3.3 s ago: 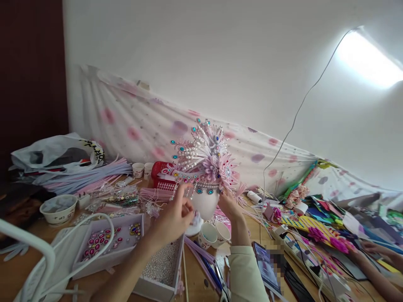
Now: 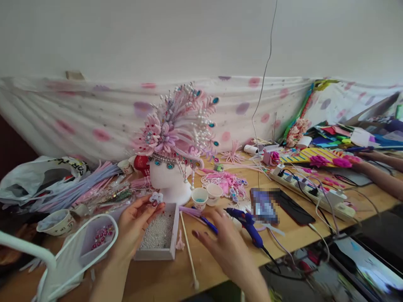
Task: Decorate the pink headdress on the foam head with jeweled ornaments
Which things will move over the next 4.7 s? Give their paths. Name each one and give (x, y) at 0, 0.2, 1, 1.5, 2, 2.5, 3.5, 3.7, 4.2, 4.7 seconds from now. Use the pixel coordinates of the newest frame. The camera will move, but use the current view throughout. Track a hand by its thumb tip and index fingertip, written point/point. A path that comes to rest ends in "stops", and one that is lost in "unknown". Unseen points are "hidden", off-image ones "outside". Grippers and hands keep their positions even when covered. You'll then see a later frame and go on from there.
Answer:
small lavender flower ornament: (156, 198) (171, 225) (183, 224) (178, 228) (181, 230) (179, 232) (188, 226) (195, 217) (186, 151) hidden
blue hot glue gun: (246, 221) (246, 221) (266, 231) (226, 243) (227, 245) (245, 235) (259, 228) stops
left hand: (160, 204)/(154, 196) (172, 228)/(165, 225) (172, 226)/(176, 227) (165, 232)/(174, 238) (167, 234)/(177, 239) (162, 237)/(172, 241) (176, 227)/(180, 234) (178, 212)/(180, 216) (170, 139)/(175, 128) (163, 138)/(165, 139)
right hand: (197, 232)/(202, 221) (250, 267)/(267, 283) (254, 229)/(250, 239) (219, 254)/(221, 260) (221, 258)/(222, 257) (234, 233)/(236, 240) (206, 225)/(197, 227) (216, 210)/(207, 214) (194, 147)/(194, 156) (183, 142)/(183, 141)

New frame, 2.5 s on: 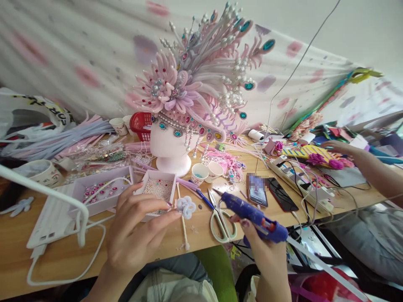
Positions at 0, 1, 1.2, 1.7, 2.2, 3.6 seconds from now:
small lavender flower ornament: (186, 206) (204, 205) (213, 197) (213, 115) hidden hidden
blue hot glue gun: (253, 218) (261, 208) stops
left hand: (166, 209)/(178, 215) (188, 204)/(193, 212) (193, 188)/(195, 193) (187, 96)/(194, 83) (178, 92)/(180, 95) (181, 91)/(178, 96)
right hand: (240, 214)/(237, 219) (224, 207)/(217, 209) (240, 194)/(231, 197) (225, 112)/(220, 124) (204, 104)/(202, 104) (210, 108)/(198, 104)

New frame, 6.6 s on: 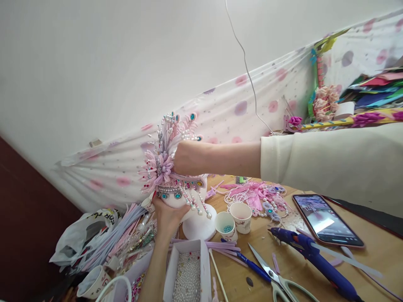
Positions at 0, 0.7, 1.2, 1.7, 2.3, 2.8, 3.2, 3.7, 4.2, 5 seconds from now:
left hand: (186, 202)/(162, 194) (194, 199)/(166, 193) (194, 204)/(167, 195) (199, 198)/(169, 193) (197, 200)/(171, 194) (199, 199)/(172, 195) (200, 201)/(172, 194) (198, 206)/(170, 196) (191, 214)/(167, 201) (181, 226)/(171, 212)
right hand: (188, 163)/(193, 173) (200, 165)/(191, 170) (198, 169)/(200, 172) (198, 170)/(197, 170) (203, 164)/(197, 166) (206, 162)/(199, 165) (207, 161)/(210, 163) (207, 136)/(191, 124) (223, 106)/(215, 102) (206, 145)/(213, 134)

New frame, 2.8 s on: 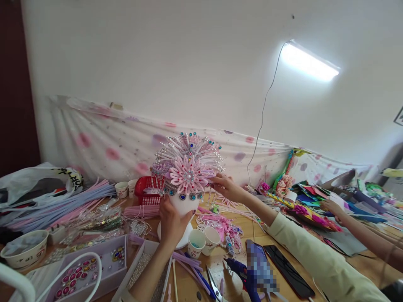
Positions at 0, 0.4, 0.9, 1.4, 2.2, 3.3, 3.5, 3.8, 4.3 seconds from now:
left hand: (188, 209)/(169, 194) (189, 211)/(170, 193) (186, 214)/(169, 195) (177, 218)/(163, 197) (169, 225)/(163, 208) unknown
right hand: (214, 185)/(205, 183) (218, 186)/(217, 187) (244, 177)/(233, 161) (266, 170)/(259, 162) (241, 182)/(240, 174) (205, 152)/(200, 152) (202, 151)/(200, 151) (201, 151)/(198, 151) (200, 153)/(197, 151)

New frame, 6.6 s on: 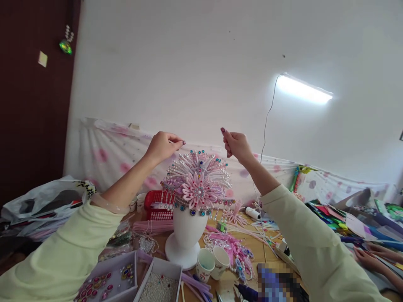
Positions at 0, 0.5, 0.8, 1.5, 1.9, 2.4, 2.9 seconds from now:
left hand: (184, 143)/(184, 145) (141, 205)/(141, 208) (149, 227)/(150, 229) (150, 224)/(144, 252) (157, 232)/(153, 232) outside (63, 298)/(70, 291)
right hand: (220, 129)/(224, 144) (292, 212)/(264, 253) (227, 238)/(224, 252) (242, 238)/(233, 268) (237, 240)/(229, 255) (220, 254)/(215, 253) (217, 259)/(219, 301)

